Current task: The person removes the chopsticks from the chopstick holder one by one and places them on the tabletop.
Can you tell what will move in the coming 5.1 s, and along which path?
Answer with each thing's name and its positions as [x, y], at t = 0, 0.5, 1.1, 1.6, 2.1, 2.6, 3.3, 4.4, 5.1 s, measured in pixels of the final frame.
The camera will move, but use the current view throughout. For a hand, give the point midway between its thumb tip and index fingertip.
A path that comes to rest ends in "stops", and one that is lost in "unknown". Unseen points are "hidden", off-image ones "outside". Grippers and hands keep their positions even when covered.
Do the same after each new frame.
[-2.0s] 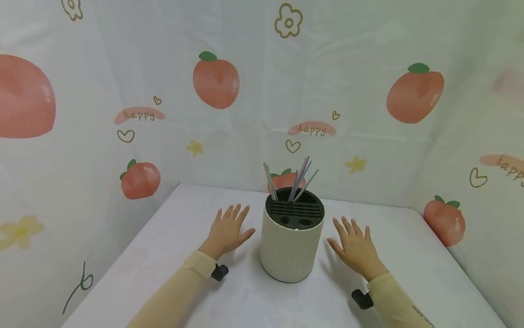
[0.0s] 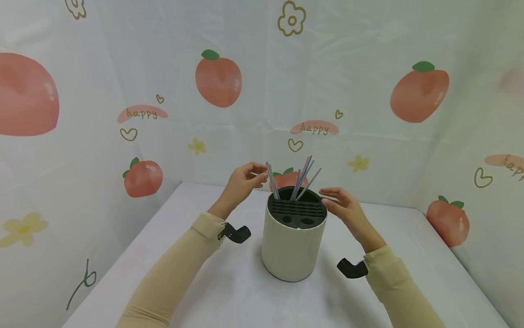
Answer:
pink chopstick: [273, 180] [273, 180] [273, 181] [273, 180] [264, 155] [236, 166] [236, 247] [239, 253] [240, 252]
left hand: [266, 174] [268, 178] [269, 180] [271, 179] [257, 137] [232, 135] [241, 220] [244, 230] [244, 226]

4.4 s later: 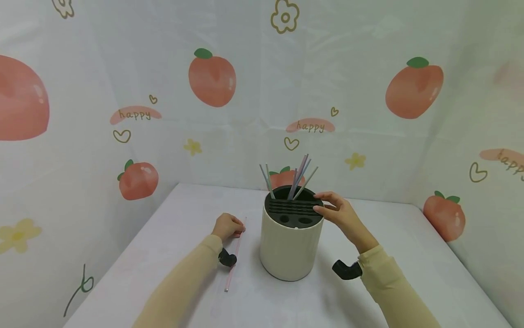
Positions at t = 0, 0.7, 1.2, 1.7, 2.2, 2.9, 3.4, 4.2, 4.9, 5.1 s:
blue chopstick: [266, 181] [266, 181] [266, 181] [266, 181] [267, 181] [267, 163] [232, 129] [214, 241] [215, 250] [215, 251]
left hand: [241, 230] [241, 226] [250, 177] [263, 179] [266, 185] [262, 155] [226, 107] [218, 215] [220, 228] [220, 230]

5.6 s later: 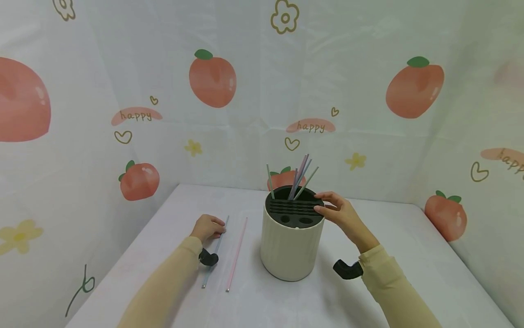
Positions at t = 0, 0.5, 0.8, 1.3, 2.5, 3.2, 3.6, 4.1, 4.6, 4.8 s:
green chopstick: [271, 181] [271, 181] [271, 181] [271, 181] [270, 181] [245, 138] [215, 187] [198, 238] [196, 245] [197, 246]
left hand: [221, 231] [220, 229] [222, 205] [250, 168] [270, 190] [238, 123] [213, 162] [202, 214] [201, 229] [201, 230]

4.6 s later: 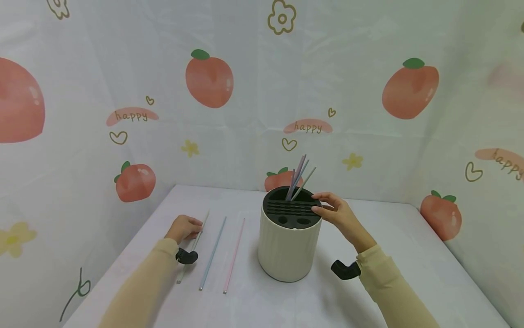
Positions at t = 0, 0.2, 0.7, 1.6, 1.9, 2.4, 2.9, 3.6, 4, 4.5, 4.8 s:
purple chopstick: [292, 184] [292, 184] [292, 184] [292, 184] [292, 184] [292, 184] [292, 184] [292, 183] [290, 174] [244, 136] [210, 166]
left hand: [198, 230] [198, 231] [200, 232] [199, 229] [204, 202] [250, 161] [286, 180] [291, 192] [290, 178] [235, 115] [207, 146]

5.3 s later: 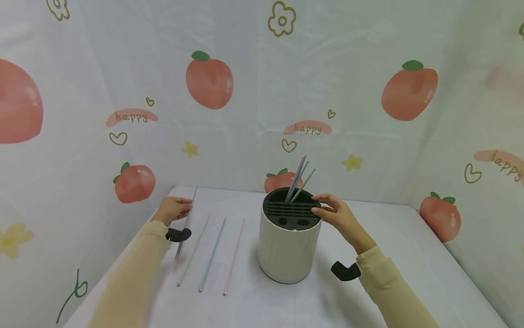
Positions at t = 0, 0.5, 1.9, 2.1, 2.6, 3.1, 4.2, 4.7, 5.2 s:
purple chopstick: [187, 223] [179, 246] [181, 247] stops
pink chopstick: [295, 178] [295, 178] [295, 178] [295, 178] [295, 178] [295, 178] [295, 178] [295, 178] [287, 169]
left hand: [188, 205] [183, 228] [186, 231] [185, 232] [187, 216] [225, 159] [294, 177] [294, 183] [287, 165]

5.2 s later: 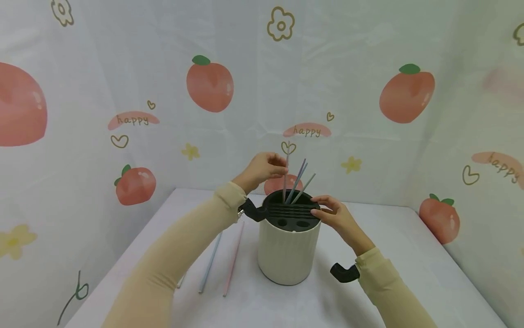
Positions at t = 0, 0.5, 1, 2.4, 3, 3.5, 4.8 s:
pink chopstick: [287, 170] [238, 138] [224, 217] [227, 255] stops
left hand: [286, 167] [232, 122] [226, 193] [231, 238] [231, 238] [231, 237] [300, 165]

